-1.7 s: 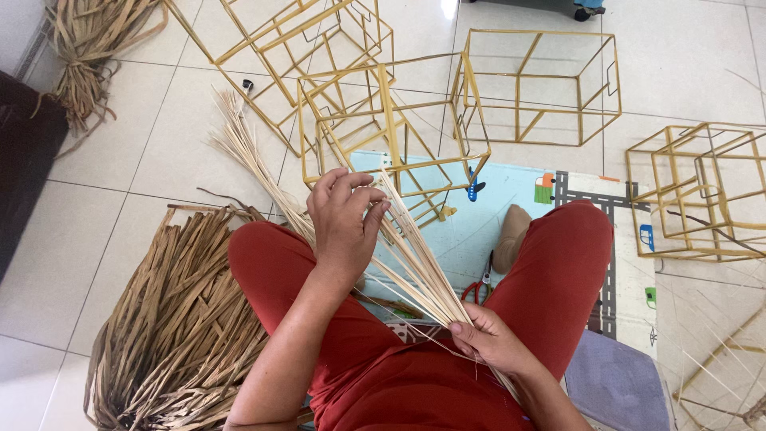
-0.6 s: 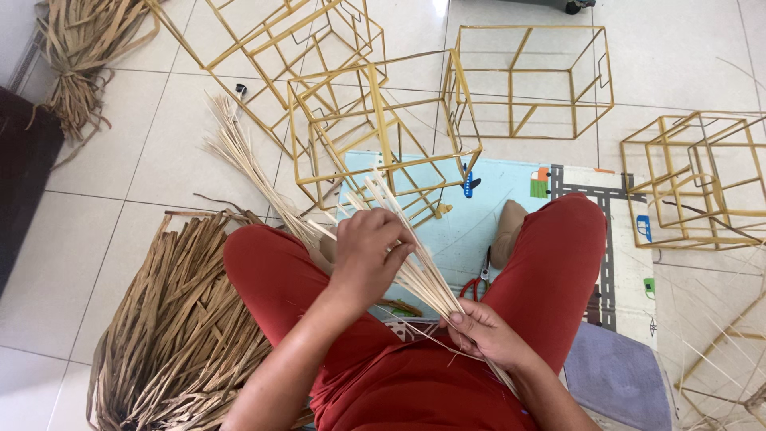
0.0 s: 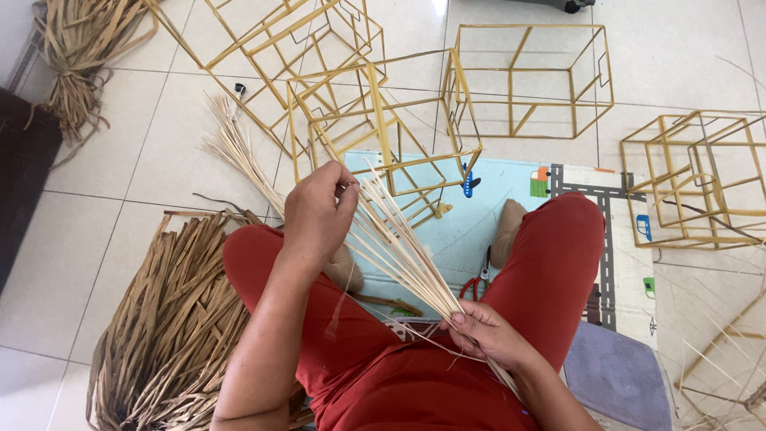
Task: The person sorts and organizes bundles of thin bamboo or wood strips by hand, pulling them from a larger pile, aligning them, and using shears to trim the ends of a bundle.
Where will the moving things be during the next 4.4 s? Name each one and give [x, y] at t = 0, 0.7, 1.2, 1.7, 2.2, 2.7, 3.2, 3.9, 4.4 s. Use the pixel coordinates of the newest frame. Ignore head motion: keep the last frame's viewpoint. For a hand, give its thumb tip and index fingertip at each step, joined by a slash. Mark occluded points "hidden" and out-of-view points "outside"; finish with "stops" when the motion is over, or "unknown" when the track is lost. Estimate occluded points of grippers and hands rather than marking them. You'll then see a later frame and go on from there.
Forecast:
bundle of thin pale bamboo strips: [429, 285] [428, 285] [427, 285] [423, 285] [424, 288] [437, 277] [441, 284] [432, 283] [441, 272]
left hand: [355, 186]/[349, 186] [375, 201]/[376, 183] [360, 192]/[354, 195] [360, 201]/[367, 201] [366, 196]/[356, 201] [355, 211]/[350, 194] [422, 271]/[424, 254] [351, 193]/[348, 196] [384, 264]/[375, 262]
right hand: [457, 313]/[446, 328] [454, 312]/[444, 328] [454, 316]/[444, 330] [450, 316]/[443, 332] [449, 316]/[441, 333] [458, 308]/[451, 321] [454, 308]/[445, 317] [453, 312]/[443, 325] [460, 302]/[449, 313]

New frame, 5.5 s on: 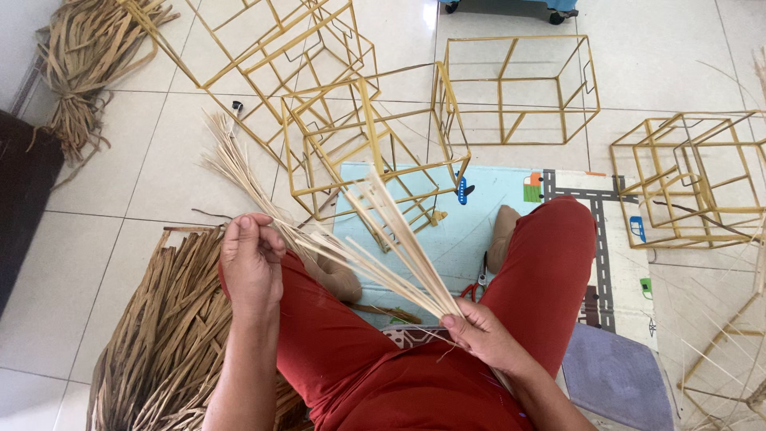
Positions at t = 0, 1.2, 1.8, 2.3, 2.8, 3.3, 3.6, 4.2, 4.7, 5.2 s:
bundle of thin pale bamboo strips: [426, 287] [434, 278] [431, 281] [431, 282] [428, 287] [432, 285] [440, 275] [422, 276] [430, 271] [429, 269]
left hand: [252, 215]/[269, 222] [341, 237]/[331, 213] [348, 231]/[343, 231] [357, 235]/[352, 222] [328, 211]/[326, 210] [306, 202]/[307, 200] [381, 256]/[387, 245] [412, 240]/[428, 244] [425, 257]/[424, 254] [400, 253]/[407, 252]
right hand: [449, 317]/[442, 326] [456, 312]/[447, 321] [452, 314]/[442, 323] [451, 314]/[441, 324] [450, 317]/[441, 327] [451, 314]/[442, 324] [452, 302]/[443, 310] [430, 300]/[416, 297] [437, 299]/[433, 303] [437, 295]/[431, 301]

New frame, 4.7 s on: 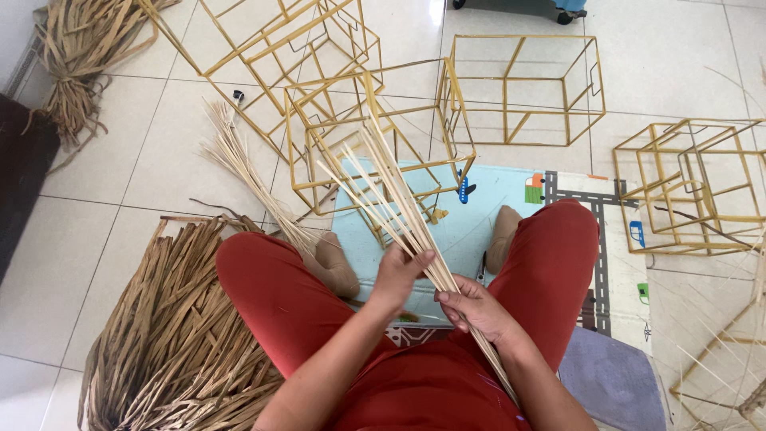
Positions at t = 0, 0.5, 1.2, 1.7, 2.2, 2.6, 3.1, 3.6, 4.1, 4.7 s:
left hand: [431, 252]/[429, 249] [405, 247]/[412, 246] [384, 243]/[385, 242] [361, 231]/[365, 233] [341, 243]/[326, 219] [315, 239]/[299, 219] [316, 228]/[308, 214] [416, 257]/[418, 261] [398, 252]/[404, 249] [417, 263]/[418, 268]

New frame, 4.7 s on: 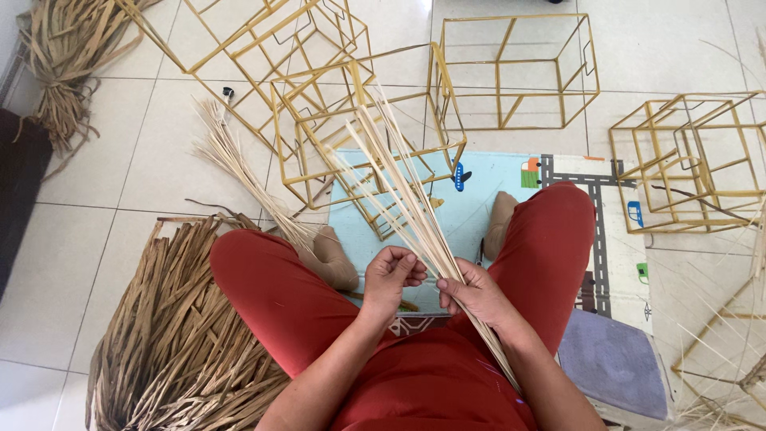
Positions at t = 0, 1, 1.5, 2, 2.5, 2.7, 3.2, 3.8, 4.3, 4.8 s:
left hand: [411, 255]/[413, 260] [400, 248]/[412, 254] [421, 248]/[418, 244] [412, 246]/[417, 250] [420, 250]/[420, 251] [413, 252]/[415, 248] [417, 248]/[420, 248] [409, 250]/[413, 254] [396, 248]/[405, 252] [412, 243]/[417, 236]

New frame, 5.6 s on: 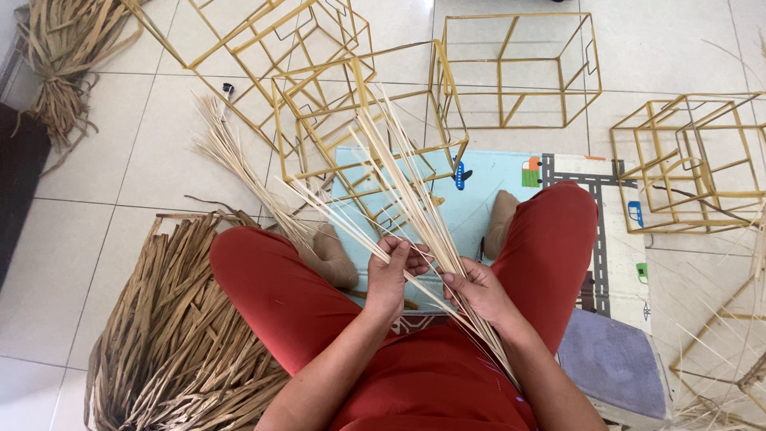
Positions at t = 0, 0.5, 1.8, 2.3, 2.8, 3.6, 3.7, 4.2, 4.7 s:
left hand: [403, 241]/[407, 246] [411, 248]/[417, 248] [380, 230]/[394, 235] [408, 263]/[428, 262] [365, 218]/[385, 217] [407, 254]/[421, 255] [400, 253]/[414, 254] [413, 242]/[417, 242] [420, 242]/[424, 232]
right hand: [447, 274]/[439, 276] [444, 277]/[436, 275] [444, 280]/[444, 287] [448, 278]/[445, 286] [460, 269]/[450, 277] [455, 266]/[444, 272] [457, 265]/[446, 272] stops

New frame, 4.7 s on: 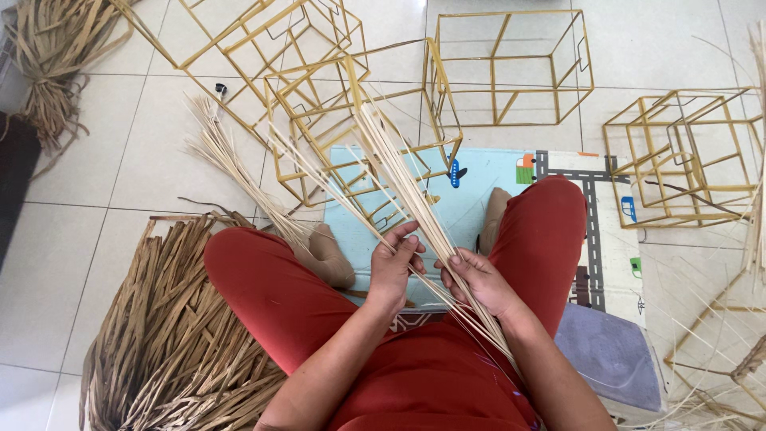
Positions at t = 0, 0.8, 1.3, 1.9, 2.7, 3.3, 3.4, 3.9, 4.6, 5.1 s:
bundle of thin pale bamboo strips: [440, 247] [438, 250] [436, 251] [436, 251] [437, 252] [434, 251] [435, 251] [431, 256] [425, 260] [431, 258]
left hand: [415, 238]/[419, 228] [420, 244]/[422, 245] [420, 244]/[423, 242] [418, 246]/[422, 243] [419, 245]/[425, 245] [379, 223]/[383, 224] [349, 209]/[356, 209] [278, 183]/[300, 184] [395, 220]/[408, 232] [363, 225]/[383, 244]
right hand: [454, 256]/[439, 268] [448, 263]/[435, 270] [445, 266]/[432, 273] [450, 264]/[435, 273] [449, 265]/[438, 275] [448, 268]/[439, 278] [447, 268]/[441, 280] [443, 273]/[434, 283] [430, 282]/[430, 279] [431, 266]/[427, 271]

